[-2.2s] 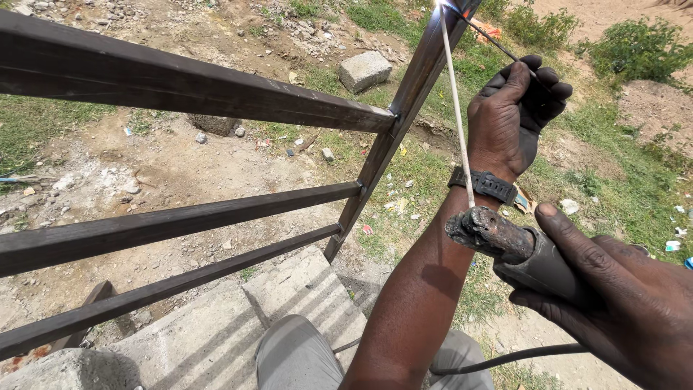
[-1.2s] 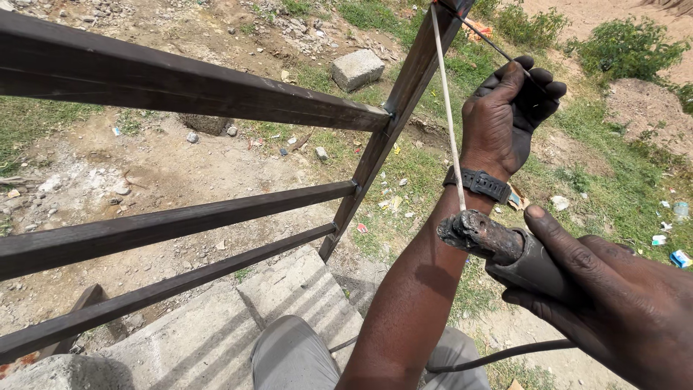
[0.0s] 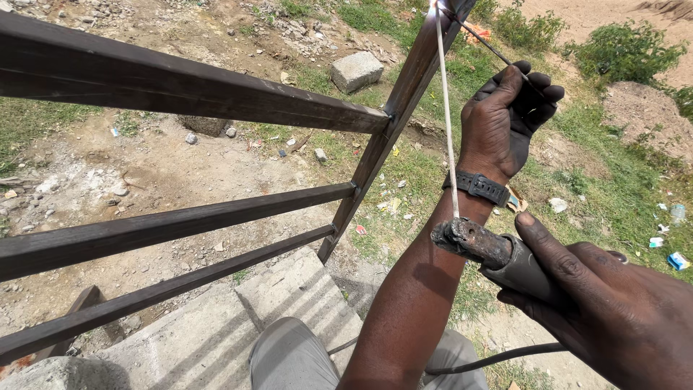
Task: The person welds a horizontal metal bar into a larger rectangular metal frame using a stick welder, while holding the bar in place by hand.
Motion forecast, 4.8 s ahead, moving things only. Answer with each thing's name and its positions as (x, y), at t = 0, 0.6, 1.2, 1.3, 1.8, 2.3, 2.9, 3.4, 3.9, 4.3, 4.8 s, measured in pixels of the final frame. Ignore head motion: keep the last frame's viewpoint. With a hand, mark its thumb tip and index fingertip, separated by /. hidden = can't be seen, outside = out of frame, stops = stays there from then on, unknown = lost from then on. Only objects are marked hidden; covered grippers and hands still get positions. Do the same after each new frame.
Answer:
welding electrode holder with electrode: (498, 253) (498, 270) (504, 253) (503, 252) (503, 258) (516, 247) (502, 270) (515, 246) (522, 243) (509, 266) (524, 245)
thin dark filler rod: (493, 50) (492, 50) (495, 53) (496, 52) (494, 51) (494, 50) (493, 49) (506, 56) stops
left hand: (509, 72)/(526, 71) (507, 71)/(524, 71) (514, 72)/(530, 74) (514, 71)/(529, 72) (514, 69)/(527, 67) (514, 69)/(530, 68) (512, 69)/(527, 68) (529, 80)/(553, 87) stops
right hand: (515, 309)/(522, 218) (523, 322)/(521, 230) (517, 311)/(527, 218) (519, 310)/(528, 219) (520, 316)/(527, 223) (522, 308)/(541, 213) (524, 328)/(531, 231) (528, 309)/(544, 213) (522, 305)/(550, 206) (526, 328)/(539, 228) (529, 309)/(551, 210)

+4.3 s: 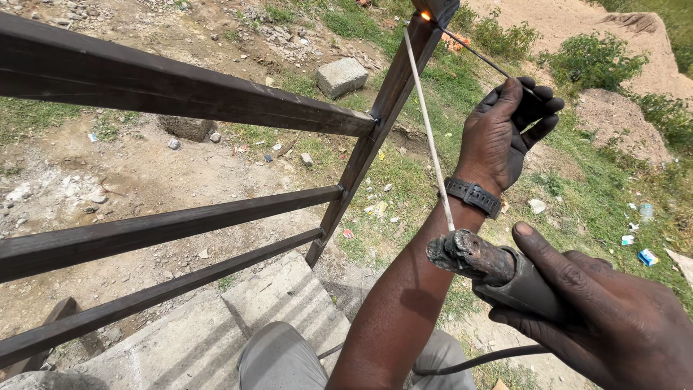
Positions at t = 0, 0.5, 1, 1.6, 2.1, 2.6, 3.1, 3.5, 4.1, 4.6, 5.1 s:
welding electrode holder with electrode: (495, 266) (509, 246) (495, 263) (504, 251) (502, 257) (505, 252) (503, 261) (510, 254) (512, 247) (506, 251) (503, 245)
thin dark filler rod: (486, 60) (487, 60) (487, 60) (487, 61) (487, 61) (487, 63) (455, 81) (445, 92) (429, 89) (411, 96) (416, 98)
left hand: (510, 83)/(531, 91) (511, 86)/(533, 91) (512, 86)/(532, 88) (514, 87)/(532, 92) (511, 87)/(531, 89) (512, 89)/(529, 93) (470, 117)/(478, 122) (448, 127)/(456, 128) (425, 131)/(424, 127) (400, 129)/(400, 129) (407, 135)/(414, 138)
right hand: (513, 326)/(523, 229) (515, 308)/(534, 211) (515, 323)/(524, 230) (515, 314)/(534, 225) (519, 319)/(532, 228) (519, 315)/(535, 223) (520, 323)/(530, 229) (521, 315)/(534, 219) (521, 306)/(536, 216) (517, 306)/(529, 220) (512, 301)/(526, 213)

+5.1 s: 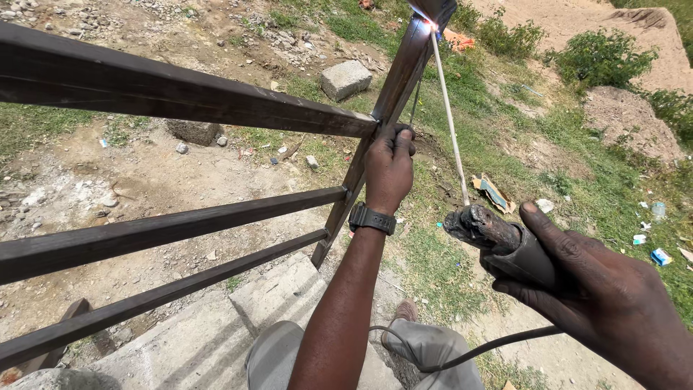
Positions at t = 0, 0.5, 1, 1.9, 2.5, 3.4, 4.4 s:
welding electrode holder with electrode: (505, 239) (485, 248) (466, 233) (461, 241) (467, 236) (464, 244) (464, 245)
thin dark filler rod: (417, 95) (444, 214) (361, 271) (364, 282) stops
left hand: (408, 133)/(415, 136) (435, 249)/(441, 255) (362, 295)/(370, 297) (366, 303)/(373, 307) stops
right hand: (514, 295)/(526, 208) (504, 293)/(505, 218) (482, 268)/(479, 211) (476, 272)/(473, 220) (478, 267)/(479, 215) (475, 274)/(476, 224) (475, 273)/(475, 224)

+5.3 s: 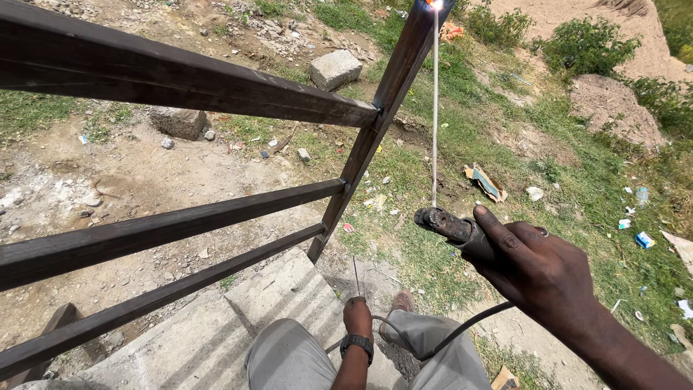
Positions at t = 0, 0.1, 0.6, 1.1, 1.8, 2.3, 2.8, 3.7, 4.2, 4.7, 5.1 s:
welding electrode holder with electrode: (463, 233) (464, 233) (521, 270) (532, 273) (498, 202) (495, 199) (490, 195) (528, 184) (524, 176) (530, 164) (534, 162)
thin dark filler rod: (356, 277) (356, 278) (350, 261) (358, 212) (424, 238) (419, 230) (415, 225) (430, 234) (428, 226) (428, 224) (425, 220)
left hand: (358, 298)/(365, 301) (358, 298)/(364, 301) (355, 283)/(358, 279) (376, 227)/(379, 238) (483, 252)/(472, 239) (479, 247)/(469, 234) (475, 243)/(468, 234) (499, 250)/(480, 222) (512, 248)/(486, 217) (527, 253)/(490, 215) (527, 250)/(486, 212)
right hand: (472, 263)/(476, 212) (473, 264)/(477, 213) (506, 294)/(535, 240) (526, 300)/(574, 244) (479, 277)/(535, 176) (480, 267)/(527, 172) (477, 261)/(518, 167) (496, 245)/(558, 143) (502, 243)/(553, 132) (511, 228)/(559, 125) (509, 232)/(565, 123)

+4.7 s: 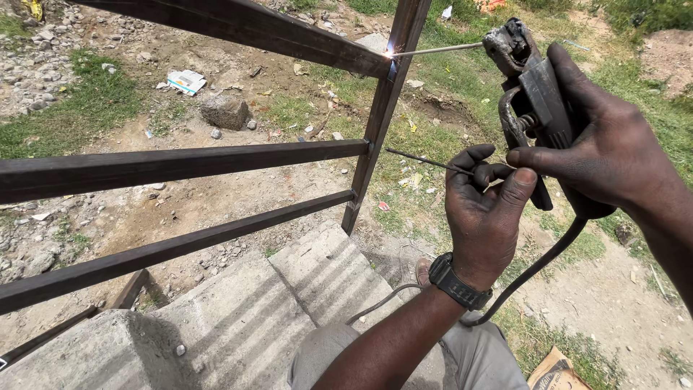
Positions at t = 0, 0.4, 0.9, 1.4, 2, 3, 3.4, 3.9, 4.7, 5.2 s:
welding electrode holder with electrode: (534, 95) (533, 89) (531, 99) (536, 95) (534, 98) (409, 200) (405, 198) (404, 199) (418, 203) (416, 200)
thin dark filler rod: (429, 161) (426, 159) (427, 161) (427, 160) (427, 160) (381, 205) (381, 204) (380, 200) (392, 207) (390, 203)
left hand: (523, 178)/(491, 148) (523, 175)/(488, 146) (519, 177)/(489, 150) (523, 178)/(490, 149) (522, 176)/(487, 148) (435, 229)/(392, 205) (431, 222)/(395, 209) (431, 221)/(395, 209) (442, 227)/(399, 209) (439, 224)/(398, 210)
right hand: (518, 164)/(563, 50) (513, 165)/(561, 43) (514, 167)/(559, 51) (515, 163)/(563, 50) (513, 165)/(563, 49) (396, 221)/(431, 179) (399, 217)/(427, 179) (396, 219)/(427, 179) (409, 215)/(438, 180) (407, 216)/(436, 180)

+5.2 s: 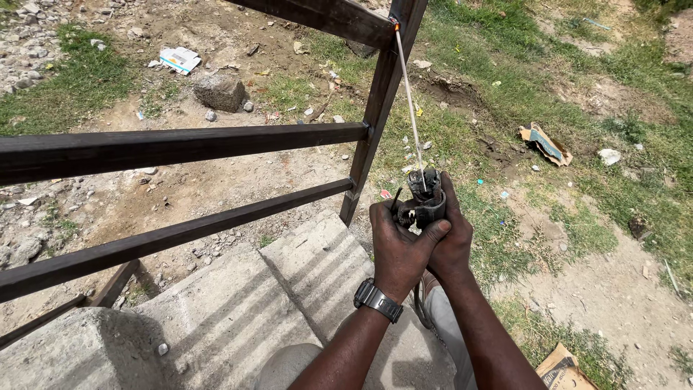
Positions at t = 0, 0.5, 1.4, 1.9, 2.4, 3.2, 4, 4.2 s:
thin dark filler rod: (395, 199) (393, 196) (388, 197) (387, 197) stops
right hand: (414, 214)/(447, 175) (408, 216)/(445, 175) (404, 218)/(442, 175) stops

